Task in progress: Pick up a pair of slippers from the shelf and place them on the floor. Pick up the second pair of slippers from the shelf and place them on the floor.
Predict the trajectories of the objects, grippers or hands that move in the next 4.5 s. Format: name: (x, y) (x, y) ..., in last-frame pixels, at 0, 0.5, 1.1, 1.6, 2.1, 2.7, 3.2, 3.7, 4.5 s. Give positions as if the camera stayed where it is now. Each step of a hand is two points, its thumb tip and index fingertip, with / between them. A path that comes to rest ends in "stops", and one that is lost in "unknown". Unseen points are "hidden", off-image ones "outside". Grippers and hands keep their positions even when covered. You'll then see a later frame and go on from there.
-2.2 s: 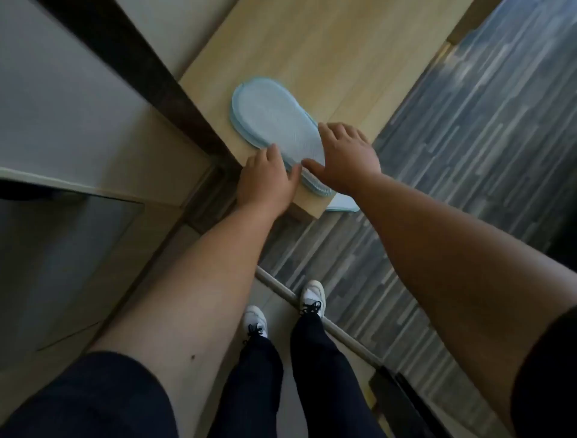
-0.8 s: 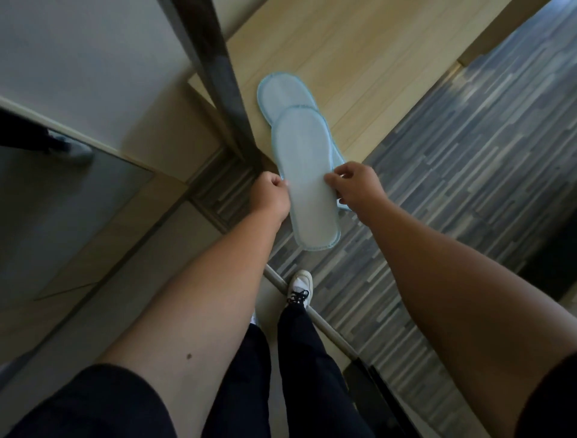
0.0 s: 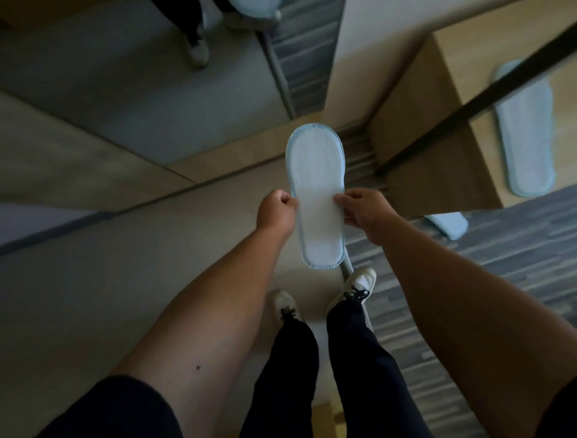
blue slipper with white sole: (318, 196) (284, 191) (283, 185) (302, 194) (304, 192) (304, 189) (303, 188) (303, 180) (303, 180)
left hand: (296, 198)/(294, 206) (262, 196)/(264, 201) (272, 182)/(279, 182) (288, 190)/(289, 197) (290, 188)/(290, 191) (289, 185)/(289, 187) (288, 185)/(288, 186) (293, 194)/(287, 194) (357, 202)/(349, 150)
right hand: (334, 198)/(334, 200) (297, 189)/(298, 193) (287, 188)/(291, 184) (310, 189)/(310, 192) (311, 183)/(312, 185) (312, 180)/(315, 183) (312, 180)/(315, 182) (313, 183)/(320, 174) (383, 197)/(414, 155)

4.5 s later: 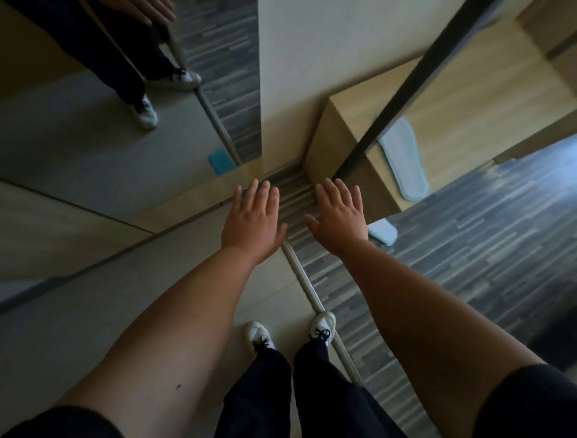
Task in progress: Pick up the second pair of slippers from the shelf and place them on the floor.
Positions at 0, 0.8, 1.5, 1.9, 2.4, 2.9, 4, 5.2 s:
blue slipper with white sole: (403, 159) (403, 159) (403, 159) (406, 164) (392, 209) (257, 229) (205, 245) (220, 241)
left hand: (285, 221)/(272, 185) (403, 201)/(394, 170) (396, 150)/(382, 149) (391, 156)/(388, 158) (375, 202)/(372, 203) (235, 229)/(236, 231) (182, 242)/(190, 242) (204, 241)/(204, 240)
right hand: (304, 214)/(318, 182) (419, 196)/(435, 178) (410, 152)/(417, 146) (423, 158)/(420, 163) (407, 203)/(405, 206) (269, 221)/(272, 224) (210, 230)/(212, 232) (226, 230)/(230, 230)

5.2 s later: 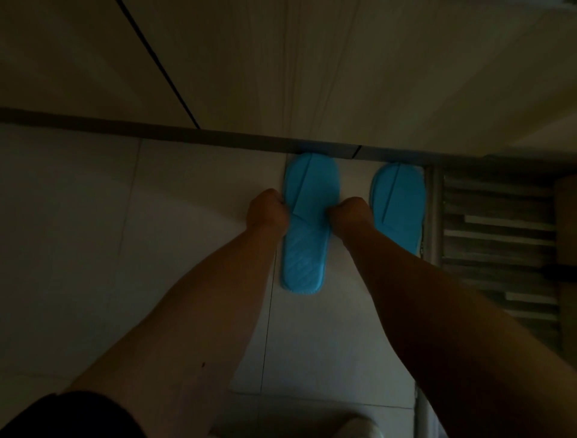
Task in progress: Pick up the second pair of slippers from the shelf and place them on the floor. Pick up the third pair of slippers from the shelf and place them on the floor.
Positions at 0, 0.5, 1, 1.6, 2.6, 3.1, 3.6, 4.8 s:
left hand: (280, 203)/(279, 202) (281, 203)/(275, 201) (324, 276)/(297, 199) unknown
right hand: (330, 209)/(336, 214) (331, 208)/(338, 215) (407, 246)/(456, 182) unknown

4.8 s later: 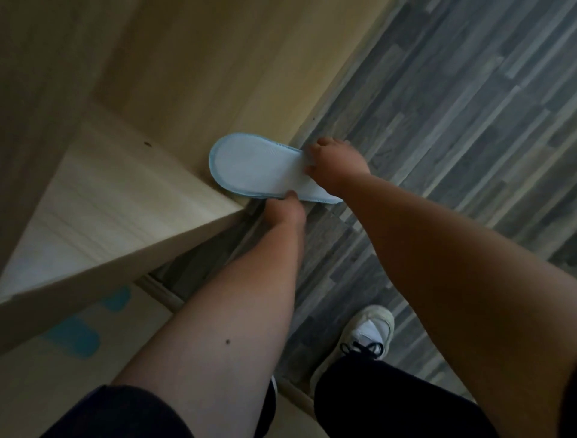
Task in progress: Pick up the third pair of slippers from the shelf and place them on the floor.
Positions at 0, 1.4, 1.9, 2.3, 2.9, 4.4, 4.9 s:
blue slipper with white sole: (275, 170) (507, 414) hidden hidden hidden outside outside
left hand: (292, 195)/(291, 201) (401, 379)/(392, 376) unknown
right hand: (307, 165)/(310, 147) outside unknown

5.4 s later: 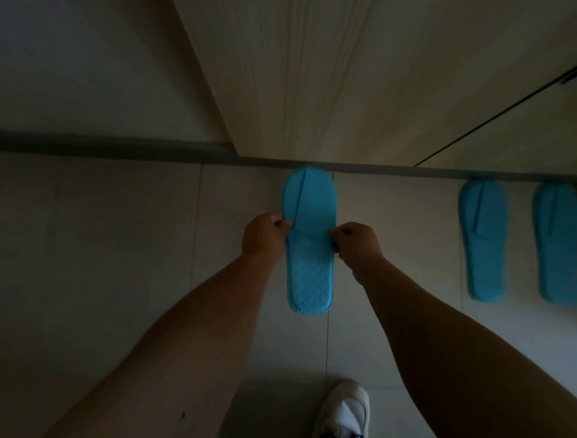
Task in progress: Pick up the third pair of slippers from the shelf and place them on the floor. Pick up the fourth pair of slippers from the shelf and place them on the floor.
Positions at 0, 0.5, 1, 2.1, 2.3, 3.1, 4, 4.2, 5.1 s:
blue slipper with white sole: (310, 240) (308, 233) (308, 233) (342, 258) stops
left hand: (288, 220)/(284, 234) (285, 215)/(283, 218) (284, 215)/(276, 218) unknown

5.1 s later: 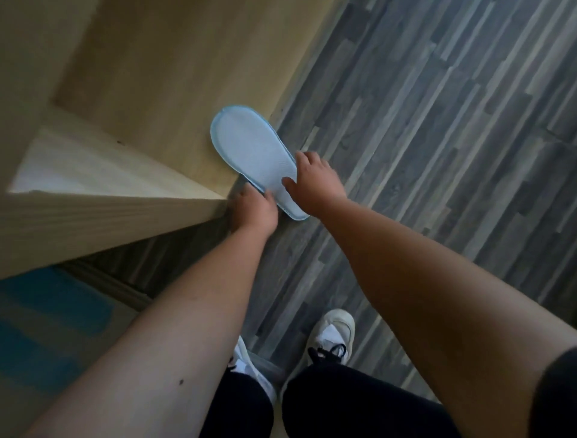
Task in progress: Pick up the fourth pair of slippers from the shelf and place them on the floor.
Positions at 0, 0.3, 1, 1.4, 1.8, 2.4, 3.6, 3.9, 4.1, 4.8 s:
blue slipper with white sole: (261, 161) (269, 165) (436, 174) hidden hidden hidden hidden outside outside outside
left hand: (266, 189)/(253, 192) (252, 173)/(252, 181) (362, 157)/(369, 193) unknown
right hand: (284, 177)/(296, 154) (293, 156)/(294, 157) (488, 159)/(501, 181) unknown

